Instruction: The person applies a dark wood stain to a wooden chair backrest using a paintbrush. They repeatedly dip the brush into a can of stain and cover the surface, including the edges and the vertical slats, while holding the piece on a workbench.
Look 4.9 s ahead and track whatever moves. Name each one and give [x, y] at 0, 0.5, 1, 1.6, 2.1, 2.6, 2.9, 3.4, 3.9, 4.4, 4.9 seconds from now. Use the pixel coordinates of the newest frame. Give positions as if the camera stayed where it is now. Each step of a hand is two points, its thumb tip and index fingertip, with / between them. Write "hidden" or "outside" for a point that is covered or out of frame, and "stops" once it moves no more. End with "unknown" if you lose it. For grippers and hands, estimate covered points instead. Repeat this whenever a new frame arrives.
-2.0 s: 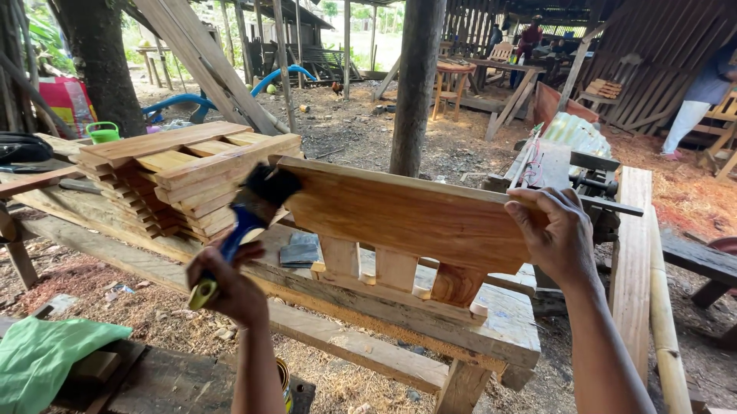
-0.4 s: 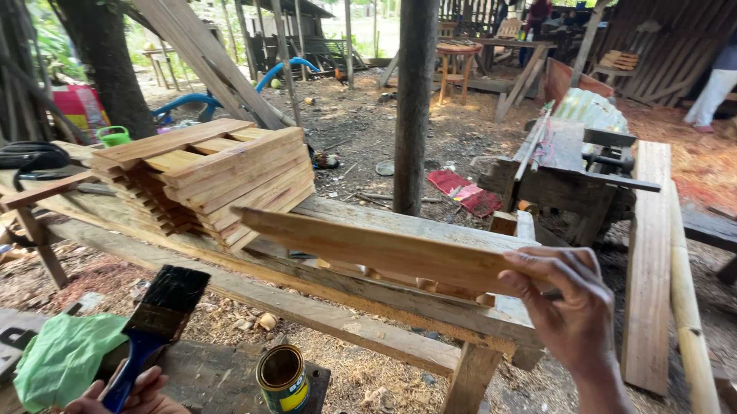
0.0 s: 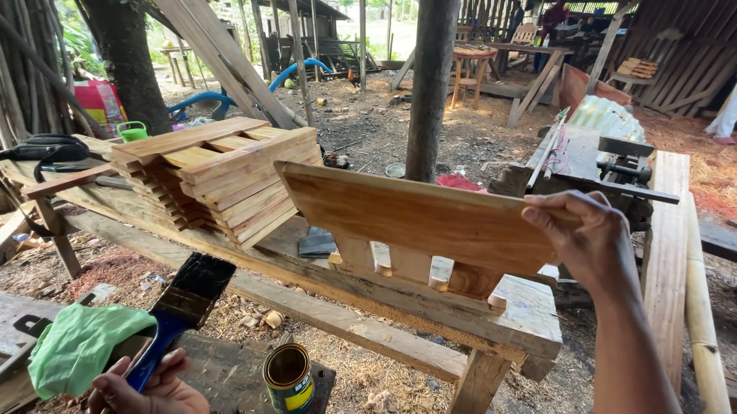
wooden chair backrest: [415, 232] [420, 210] [420, 204] [430, 199] [427, 202] [435, 199] [439, 200] [432, 199] stops
blue-handled paintbrush: [170, 324] [203, 310] [206, 310] [246, 339] [284, 343] [291, 339] [286, 334] [278, 332] [285, 324] [284, 321] [273, 325]
left hand: [105, 383]/[129, 367] [137, 356]/[164, 342] [152, 334]/[173, 327] [232, 317]/[237, 327] [279, 323]/[287, 332] [295, 335]/[290, 348] [294, 324]/[291, 338] [285, 312]/[284, 319] [293, 316]/[285, 320] [295, 312]/[287, 319] [286, 313]/[283, 320]
right hand: [528, 217]/[530, 209] [557, 173]/[536, 163] [561, 162]/[576, 120] [571, 162]/[562, 156] [549, 185]/[543, 157] [567, 181]/[557, 179] [571, 182]/[560, 179] [563, 184]/[552, 174] stops

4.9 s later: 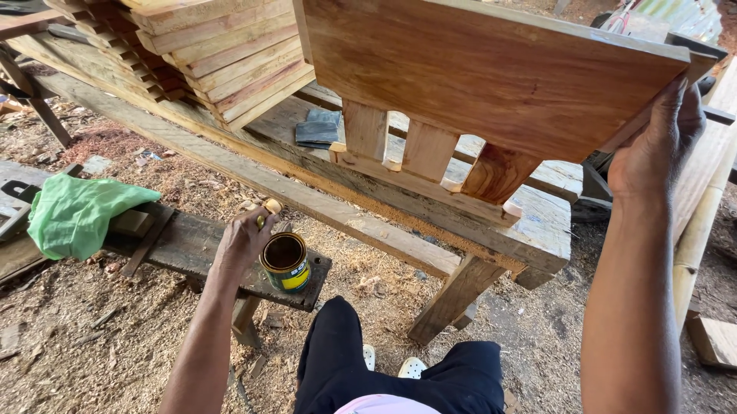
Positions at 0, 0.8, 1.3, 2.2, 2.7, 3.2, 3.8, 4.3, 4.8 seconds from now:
wooden chair backrest: [464, 94] [437, 141] [438, 166] [432, 158] [425, 141] [441, 147] [423, 121] [421, 129] [433, 146]
blue-handled paintbrush: [260, 227] [102, 178] [116, 184] [427, 247] [707, 285] [419, 197] [696, 230] [651, 248] [137, 130]
left hand: [274, 215]/[271, 222] [7, 229]/[45, 222] outside/[26, 237] [362, 283]/[362, 283] [706, 296]/[641, 289] [398, 179]/[382, 206] [730, 209]/[661, 223] [659, 248]/[612, 258] [43, 98]/[94, 158]
right hand: [670, 91]/[653, 72] [637, 182]/[623, 170] [616, 221]/[602, 208] [615, 198]/[597, 191] [619, 181]/[604, 161] [623, 182]/[602, 159] [619, 177]/[596, 161] [627, 177]/[607, 155] [629, 182]/[607, 165]

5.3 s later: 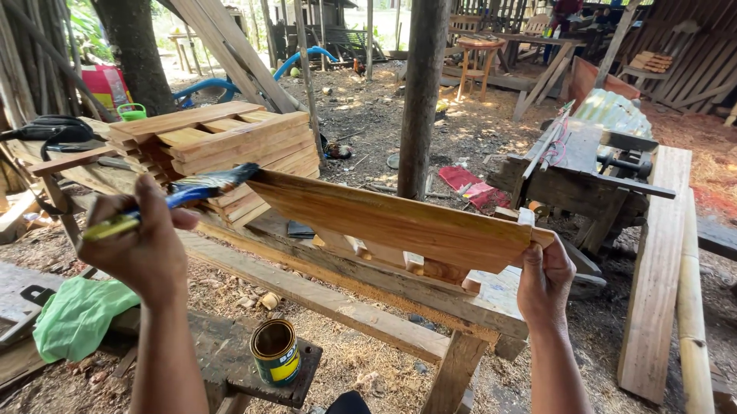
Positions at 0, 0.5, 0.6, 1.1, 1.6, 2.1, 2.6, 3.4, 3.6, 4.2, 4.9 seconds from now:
wooden chair backrest: [397, 230] [393, 226] [394, 228] [397, 225] [396, 226] [397, 228] [415, 223] [411, 187] [416, 179] stops
blue-handled paintbrush: [179, 198] [153, 198] [149, 200] [164, 198] [212, 211] [273, 228] [248, 209] [216, 348] [223, 349] [326, 249] [299, 232]
left hand: [138, 177]/[152, 206] [113, 174]/[131, 203] [104, 178]/[123, 210] [108, 179]/[125, 208] [173, 198]/[186, 220] [253, 213]/[258, 226] [231, 208]/[240, 223] [186, 335]/[191, 344] [203, 339]/[207, 346] [317, 265]/[319, 267] [283, 246]/[289, 248]
right hand: [532, 246]/[523, 229] [532, 247]/[525, 230] [533, 247]/[525, 230] [537, 249]/[527, 234] [537, 245]/[530, 228] [535, 238]/[528, 223] [543, 227]/[535, 225] [546, 161]/[535, 156] [543, 154]/[532, 151] stops

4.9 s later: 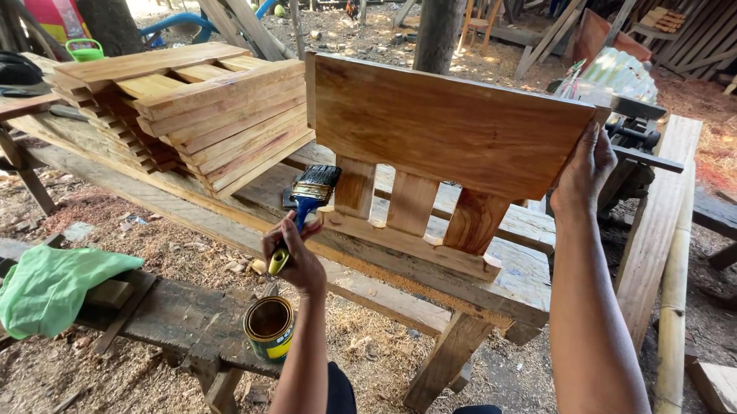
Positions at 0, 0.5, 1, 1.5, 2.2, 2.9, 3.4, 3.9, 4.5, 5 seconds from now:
blue-handled paintbrush: [305, 207] [349, 222] [333, 239] [333, 218] [346, 214] [341, 191] [354, 217] [365, 250] [381, 221] [380, 214]
left hand: [288, 224]/[294, 226] [325, 243]/[336, 243] [318, 242]/[327, 244] [305, 234]/[318, 236] [327, 237]/[333, 234] [341, 215]/[340, 215] [347, 248]/[346, 244] [369, 280]/[371, 274] [399, 246]/[396, 244] [401, 239]/[396, 237]
right hand: [595, 124]/[575, 122] [593, 124]/[575, 123] [591, 125]/[570, 128] [590, 125]/[571, 125] [596, 126]/[578, 120] [599, 128]/[582, 121] [602, 127]/[582, 123] [595, 136]/[573, 140] stops

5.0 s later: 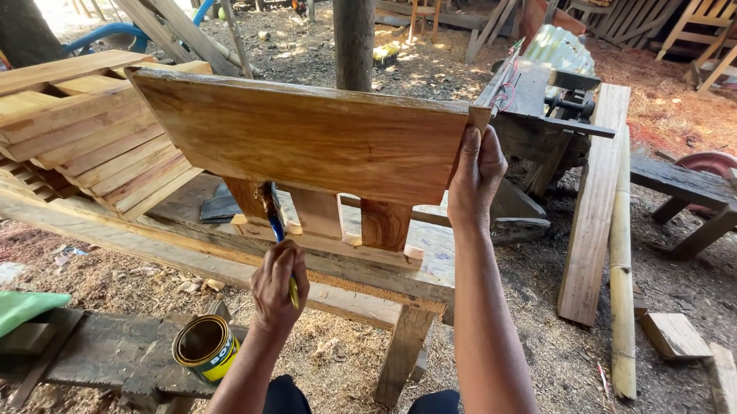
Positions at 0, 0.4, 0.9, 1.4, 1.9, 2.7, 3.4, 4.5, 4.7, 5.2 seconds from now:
wooden chair backrest: [314, 155] [313, 157] [321, 163] [330, 165] [337, 163] [343, 163] [335, 166] [340, 164] [339, 163] [337, 158]
blue-handled paintbrush: [276, 228] [274, 252] [137, 339] [148, 342] [175, 346] [180, 343] [174, 327] [185, 334] [177, 336] [168, 336]
left hand: [302, 251]/[297, 250] [290, 271]/[287, 267] [118, 316]/[121, 331] [132, 319]/[140, 332] [169, 321]/[173, 333] [176, 317]/[177, 333] [185, 312]/[179, 311] [179, 308]/[186, 319] [168, 309]/[177, 314] [147, 314]/[159, 317]
right hand: [472, 129]/[456, 127] [474, 131]/[458, 131] [484, 134]/[467, 140] [503, 155]/[501, 146] [493, 142]/[486, 137] [494, 145]/[500, 126] [479, 146]/[479, 128] [495, 143]/[479, 138] [494, 142]/[478, 139] [492, 138]/[475, 133]

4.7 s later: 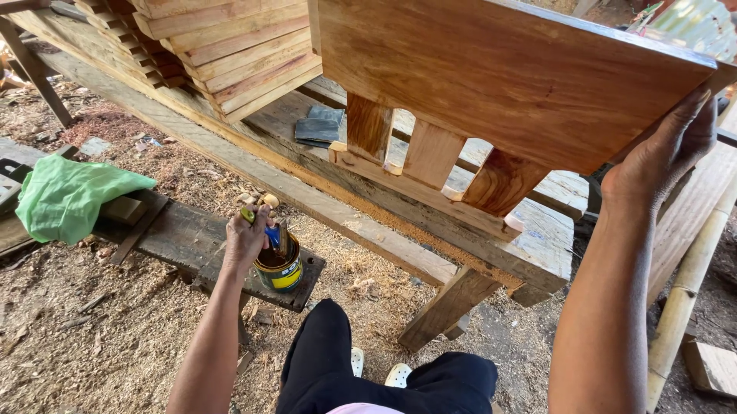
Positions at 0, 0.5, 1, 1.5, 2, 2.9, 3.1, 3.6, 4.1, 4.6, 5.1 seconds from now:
wooden chair backrest: [474, 98] [475, 91] [472, 88] [462, 86] [465, 86] [458, 88] [458, 82] [457, 79] [455, 80] [459, 82] [461, 82]
blue-handled paintbrush: [269, 233] [264, 231] [263, 217] [294, 189] [319, 191] [390, 193] [409, 146] [404, 183] [392, 203] [392, 191] [393, 175]
left hand: [266, 208]/[271, 214] [250, 208]/[257, 212] [224, 211]/[237, 221] [265, 187]/[283, 191] [292, 188]/[309, 195] [377, 191]/[386, 194] [402, 160]/[406, 159] [403, 191]/[404, 190] [384, 209]/[390, 209] [379, 200]/[385, 197] [386, 193]/[392, 193]
right hand: [691, 107]/[659, 101] [691, 102]/[660, 92] [687, 91]/[667, 79] [683, 101]/[649, 94] [683, 87]/[645, 94] [674, 66]/[649, 58] [673, 70]/[645, 68] [667, 69]/[637, 69] [669, 69]/[639, 69] [671, 71]/[640, 74] [671, 69]/[641, 68]

